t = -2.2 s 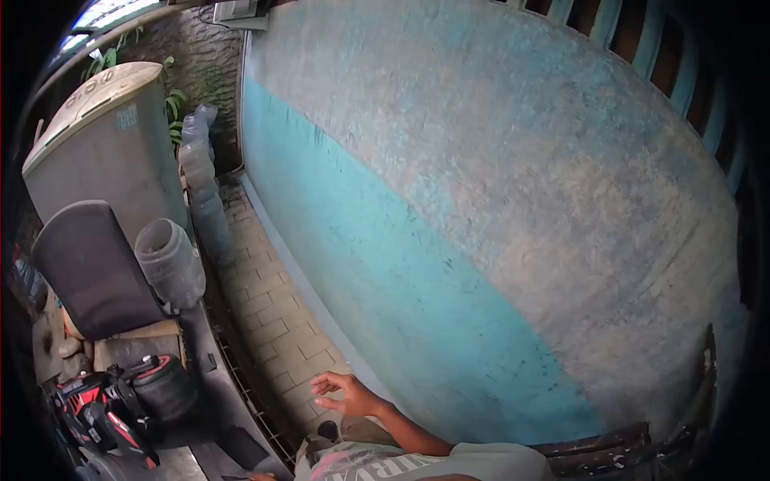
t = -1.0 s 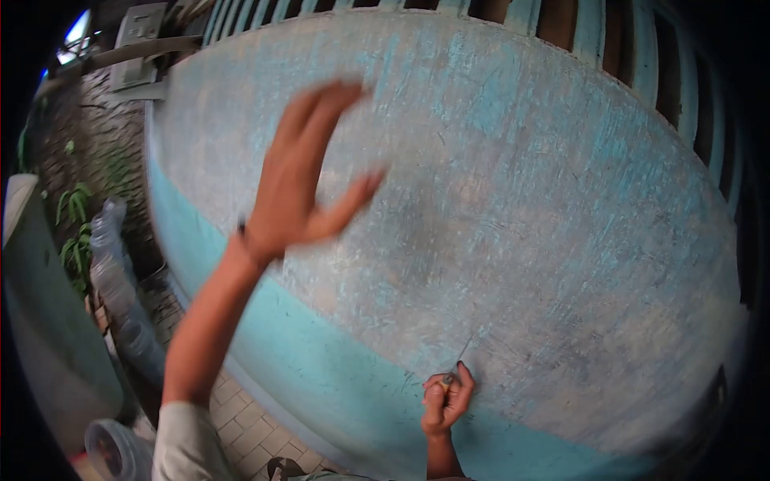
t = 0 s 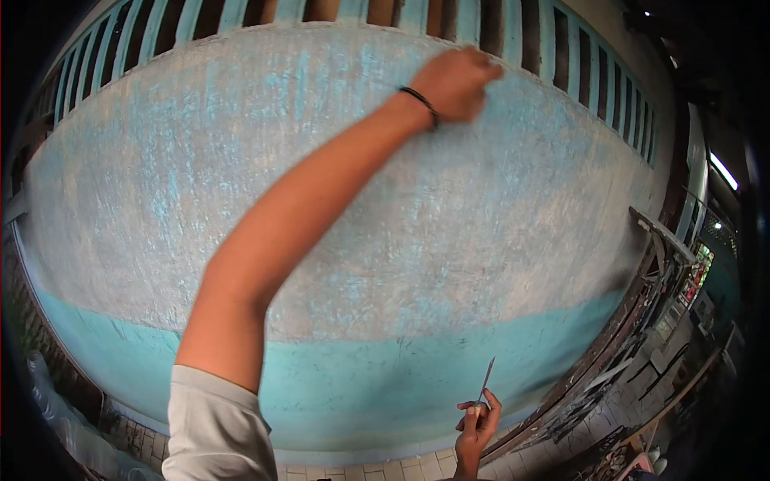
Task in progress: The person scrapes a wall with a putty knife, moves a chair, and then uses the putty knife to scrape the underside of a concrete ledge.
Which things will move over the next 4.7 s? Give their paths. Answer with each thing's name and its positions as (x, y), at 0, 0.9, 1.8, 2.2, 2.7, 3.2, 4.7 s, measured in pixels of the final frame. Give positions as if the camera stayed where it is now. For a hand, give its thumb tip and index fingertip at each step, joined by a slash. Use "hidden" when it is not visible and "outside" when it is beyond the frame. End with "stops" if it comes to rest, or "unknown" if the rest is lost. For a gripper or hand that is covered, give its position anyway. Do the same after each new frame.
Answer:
putty knife with yellow handle: (482, 391) (556, 398) (551, 401) (555, 406) (557, 408) (554, 407) (565, 158)
left hand: (477, 92)/(487, 75) (465, 56)/(444, 43) (528, 77)/(516, 52) (533, 80)/(529, 59) (506, 74)/(520, 56) (515, 81)/(522, 62) (427, 59)/(421, 22)
right hand: (473, 406)/(486, 390) (550, 411)/(556, 398) (548, 411)/(551, 403) (551, 415)/(555, 407) (553, 417)/(557, 409) (549, 419)/(553, 410) (563, 189)/(565, 158)

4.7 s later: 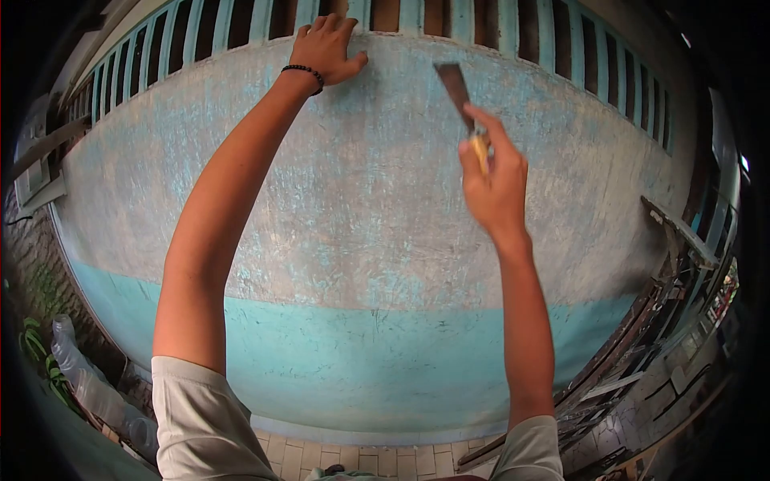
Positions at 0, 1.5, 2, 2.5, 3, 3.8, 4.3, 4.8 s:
putty knife with yellow handle: (467, 115) (420, 7) (398, 13) (352, 39) (350, 35) (340, 31) (350, 32) (351, 35)
left hand: (360, 53)/(353, 23) (359, 41)/(357, 21) (325, 34)/(320, 29) (316, 38)/(303, 14) (315, 39)/(303, 16) (311, 42)/(298, 22) stops
right hand: (468, 147)/(469, 115) (426, 24)/(422, 2) (406, 28)/(402, 6) (353, 58)/(358, 35) (351, 48)/(356, 27) (342, 46)/(350, 27) (352, 45)/(358, 25) (355, 50)/(361, 33)

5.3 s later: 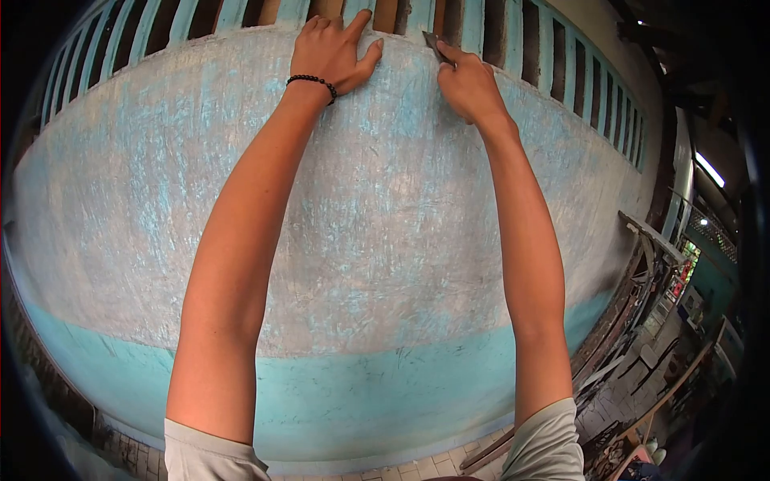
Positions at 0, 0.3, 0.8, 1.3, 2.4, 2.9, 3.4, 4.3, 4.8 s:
putty knife with yellow handle: (438, 51) (440, 41) (440, 40) (437, 47) (431, 40) (429, 32) (428, 21) (427, 17) (427, 8)
right hand: (450, 68)/(441, 43) (452, 57)/(443, 33) (452, 59)/(444, 35) (448, 64)/(440, 37) (439, 53)/(433, 35) (437, 48)/(434, 24) (437, 37)/(432, 16) (434, 31)/(430, 10) (436, 23)/outside

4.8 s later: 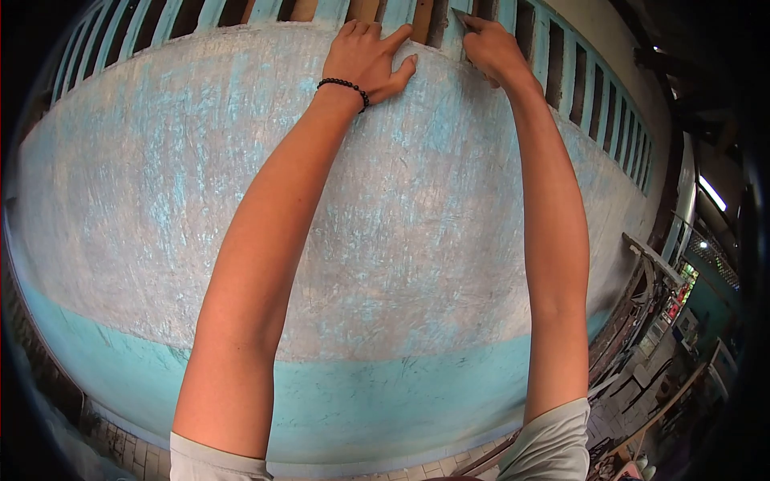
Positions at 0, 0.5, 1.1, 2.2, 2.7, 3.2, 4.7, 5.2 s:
putty knife with yellow handle: (467, 25) (468, 12) (469, 12) outside outside outside (466, 27) (463, 18)
right hand: (476, 42)/(468, 15) (478, 29)/(467, 4) (482, 29)/(470, 5) (479, 12)/outside outside outside (475, 41)/(468, 17) (472, 34)/(465, 13)

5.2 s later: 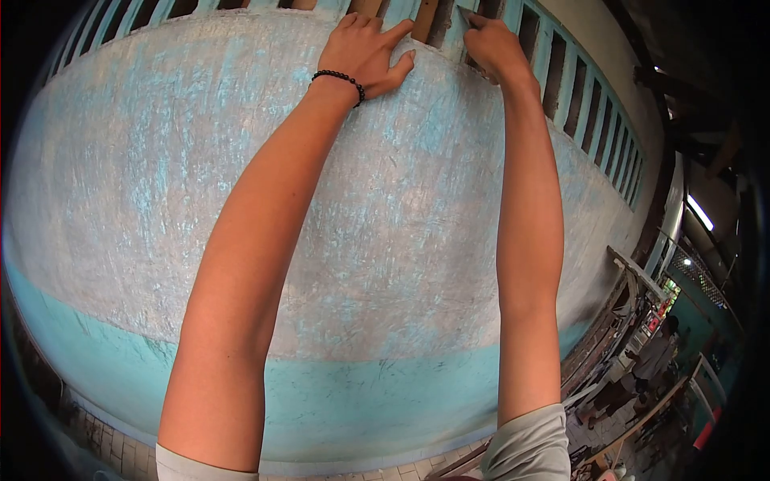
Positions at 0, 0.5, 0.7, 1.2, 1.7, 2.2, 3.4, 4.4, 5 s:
putty knife with yellow handle: (468, 20) (479, 11) (475, 19) (480, 14) (483, 11) outside outside stops
right hand: (475, 37)/(470, 16) (489, 24)/(478, 14) (484, 32)/(477, 13) (487, 22)/(481, 3) (495, 24)/(485, 2) (499, 17)/outside outside outside outside

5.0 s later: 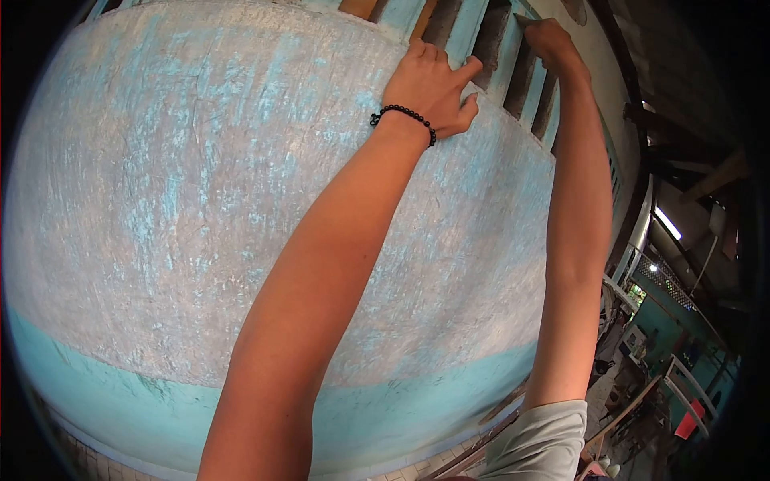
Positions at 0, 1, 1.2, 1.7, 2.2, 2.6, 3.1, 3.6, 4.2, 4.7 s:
putty knife with yellow handle: (526, 25) (524, 35) (524, 32) (521, 44) (519, 33) (523, 34) (525, 44) stops
right hand: (532, 32)/(531, 39) (529, 44)/(521, 31) (531, 51)/(520, 31) (527, 52)/(517, 33) (525, 46)/(525, 43) (530, 47)/(524, 32) (535, 62)/(526, 42) (540, 61)/(529, 40) stops

